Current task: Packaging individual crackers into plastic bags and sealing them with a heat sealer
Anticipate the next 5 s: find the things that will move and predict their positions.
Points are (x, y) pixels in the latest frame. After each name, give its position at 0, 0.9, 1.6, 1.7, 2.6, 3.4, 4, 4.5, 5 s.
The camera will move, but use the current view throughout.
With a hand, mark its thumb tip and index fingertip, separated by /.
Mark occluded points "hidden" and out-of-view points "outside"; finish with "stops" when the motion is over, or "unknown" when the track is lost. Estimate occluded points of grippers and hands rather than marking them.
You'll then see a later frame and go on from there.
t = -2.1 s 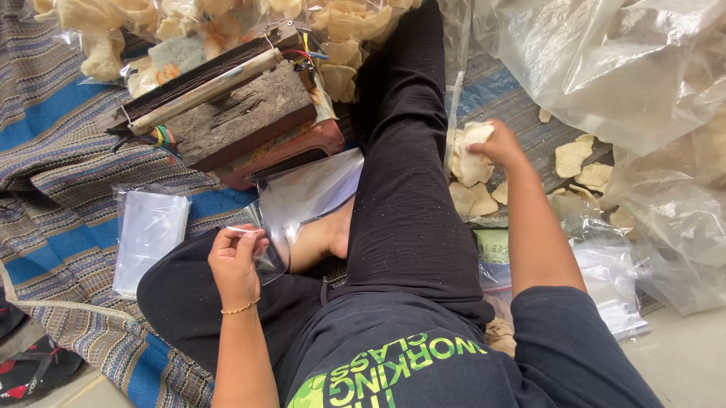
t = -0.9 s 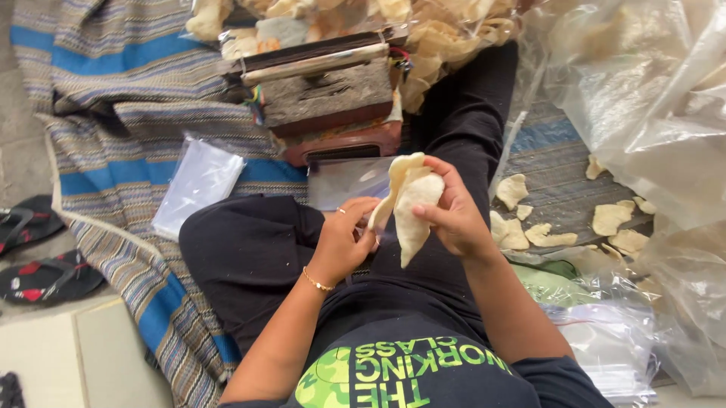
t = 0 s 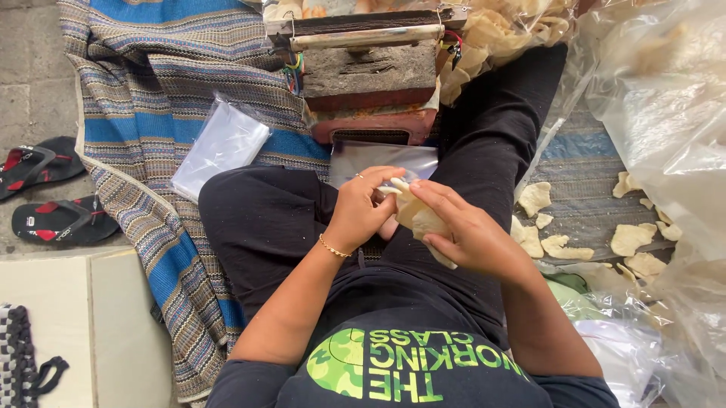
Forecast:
small clear plastic bag: (399, 202) (416, 194) (393, 214) (397, 204) (424, 218) (427, 232) (426, 204) (446, 194) (442, 213)
handful of pale crackers: (424, 218) (457, 184) (396, 222) (400, 217) (420, 220) (419, 242) (423, 220) (429, 204) (434, 221)
round pale cracker: (534, 198) (534, 198) (534, 198) (534, 198) (534, 198) (534, 198) (536, 189) (508, 165) (455, 182)
left hand: (390, 195)/(402, 172) (400, 205)/(413, 169) (411, 204)/(421, 172) (406, 194)/(409, 152) (384, 248)/(391, 236) (433, 253)/(434, 201) (426, 238)/(421, 179) (424, 232)/(427, 169) (434, 243)/(426, 171)
right hand: (426, 239)/(410, 188) (459, 185)/(504, 166) (407, 222)/(409, 200) (421, 212)/(419, 191) (455, 216)/(449, 196) (432, 206)/(448, 208) (526, 198)/(553, 180) (516, 171)/(540, 147) (469, 179)/(471, 177)

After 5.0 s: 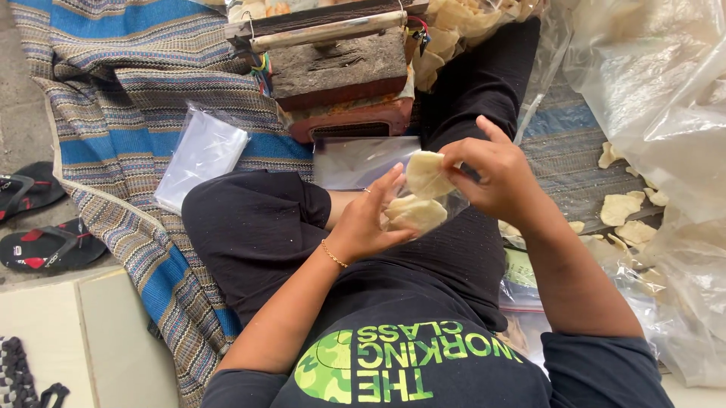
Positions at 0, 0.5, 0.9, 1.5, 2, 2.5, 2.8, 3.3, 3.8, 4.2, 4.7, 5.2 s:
small clear plastic bag: (422, 206) (438, 218) (426, 217) (420, 228) (417, 194) (404, 188) (411, 179) (407, 178) (374, 133) (349, 98) (349, 98) (341, 113)
handful of pale crackers: (415, 214) (429, 232) (415, 230) (407, 243) (412, 206) (403, 204) (408, 185) (405, 181) (374, 137) (350, 110) (350, 109) (341, 122)
round pale cracker: (429, 175) (451, 202) (437, 206) (434, 212) hidden hidden hidden hidden hidden hidden hidden hidden
left hand: (417, 236)/(402, 166) (430, 264)/(421, 187) (422, 234)/(415, 182) (407, 238)/(427, 187) (415, 242)/(403, 168) (390, 172)/(388, 169) (371, 165)/(368, 175) (364, 180)/(371, 169) (329, 113)/(331, 118) (300, 55)/(299, 57) (301, 53)/(300, 59) (298, 72)/(301, 74)
right hand: (444, 169)/(445, 168) (461, 187)/(445, 186) (443, 184)/(435, 186) (451, 186)/(464, 186) (460, 176)/(458, 179) (456, 181)/(455, 183) (459, 170)/(464, 178) (442, 188)/(447, 181) (415, 94)/(412, 92) (378, 40)/(379, 44) (373, 33)/(376, 35) (382, 61)/(382, 61)

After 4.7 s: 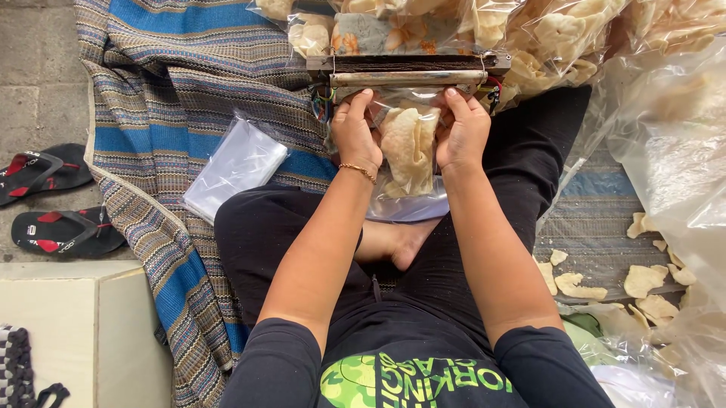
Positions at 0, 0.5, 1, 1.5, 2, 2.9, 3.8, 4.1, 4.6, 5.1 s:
small clear plastic bag: (408, 143) (406, 162) (415, 240) (379, 296) (388, 274) hidden hidden hidden hidden hidden
handful of pale crackers: (407, 153) (405, 170) (408, 252) (376, 304) (391, 284) hidden hidden hidden hidden hidden
left hand: (370, 93)/(367, 98) (374, 118)/(376, 120) (385, 234)/(386, 236) (320, 272)/(326, 274) (353, 267)/(365, 230) (340, 190)/(348, 209) (387, 214)/(375, 191) stops
right hand: (447, 88)/(448, 90) (457, 119)/(455, 118) (464, 235)/(465, 220) (512, 258)/(497, 270) (419, 308)/(405, 285) (498, 159)/(484, 92) (560, 269)/(578, 253) (637, 266)/(668, 277) outside (681, 298)/(679, 305)

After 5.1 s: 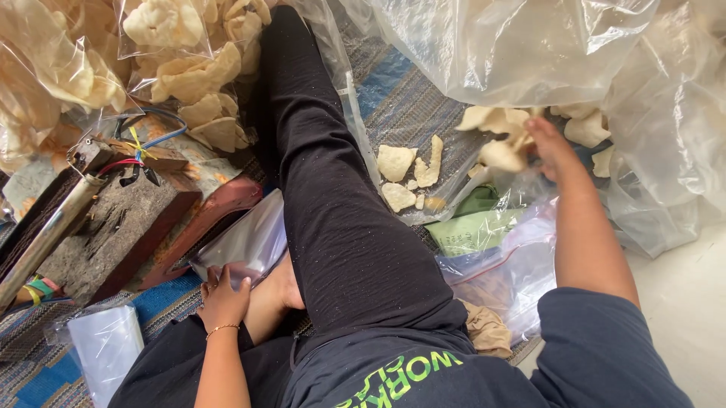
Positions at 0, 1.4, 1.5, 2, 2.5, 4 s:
left hand: (247, 278)/(226, 267) (241, 282)/(223, 269) (241, 282)/(223, 268) (243, 280)/(226, 267) (244, 279)/(227, 266) (213, 306)/(212, 282)
right hand: (525, 117)/(537, 116) (561, 106)/(552, 104) (569, 109)/(562, 119) (512, 89)/(531, 78) (490, 101)/(522, 90) (449, 170)/(452, 151)

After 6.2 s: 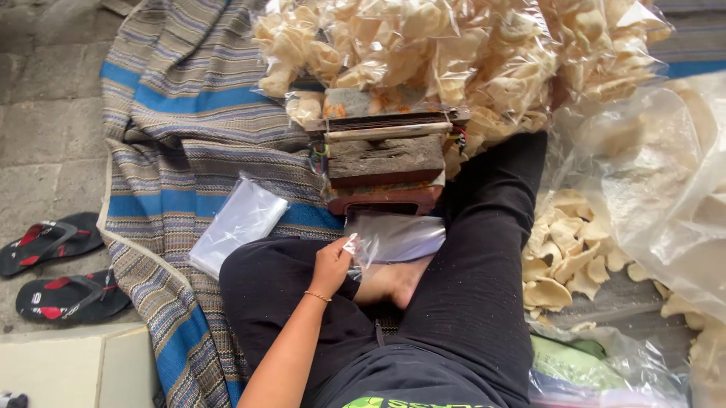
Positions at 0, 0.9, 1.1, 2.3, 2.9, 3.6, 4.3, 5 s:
small clear plastic bag: (361, 252) (355, 284) (391, 275) (373, 283) (340, 270) (349, 261) (366, 266) (419, 285)
pair of pale crackers: hidden hidden hidden (589, 267) (566, 268) (567, 266) (559, 262) (558, 246)
left hand: (350, 247)/(358, 241) (340, 269)/(345, 261) (373, 264)/(372, 258) (342, 258)/(348, 258) (314, 252)/(318, 256) (319, 240)/(329, 244) (339, 247)/(349, 250) (395, 262)/(406, 270)
right hand: outside/(532, 394) (568, 280)/(581, 265) (589, 272)/(602, 260) (578, 275)/(603, 258) (564, 287)/(583, 261) (569, 286)/(571, 279) (553, 282)/(571, 267) (554, 254)/(557, 258)

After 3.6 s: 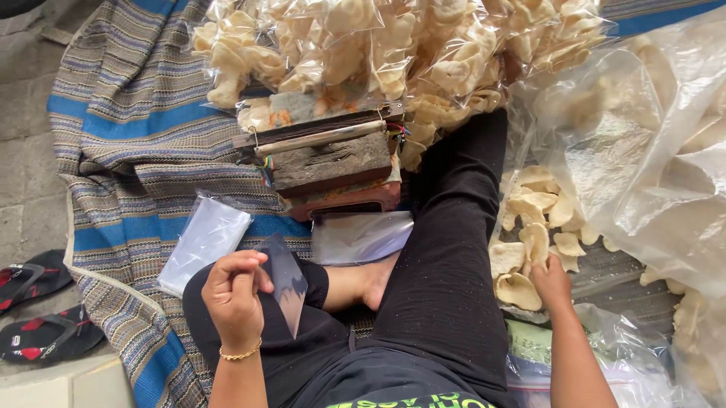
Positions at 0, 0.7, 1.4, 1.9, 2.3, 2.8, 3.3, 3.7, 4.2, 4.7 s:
small clear plastic bag: (282, 281) (305, 282) (358, 295) (362, 287) (384, 267) (376, 260) (376, 258) (374, 274) (413, 330) (368, 269)
pair of pale crackers: (534, 245) (526, 242) (524, 226) (537, 231) (503, 203) (404, 278) (386, 266) (373, 272) (399, 353) (372, 297)
large pale cracker: (506, 257) (506, 257) (506, 257) (506, 257) (506, 257) (506, 257) (506, 257) (506, 257) (506, 257) (532, 247)
left hand: (248, 263)/(257, 267) (275, 266)/(283, 269) (332, 274)/(341, 282) (331, 280)/(346, 279) (382, 269)/(391, 262) (368, 276)/(374, 252) (367, 280)/(376, 260) (371, 280)/(380, 253) (396, 359)/(407, 333) (358, 313)/(365, 287)
right hand: (537, 266)/(540, 258) (520, 263)/(538, 246) (519, 235)/(525, 238) (535, 249)/(546, 249) (476, 228)/(494, 196) (389, 288)/(387, 270) (387, 288)/(390, 257) (383, 309)/(387, 280) (447, 298)/(455, 303) (515, 279)/(521, 264)

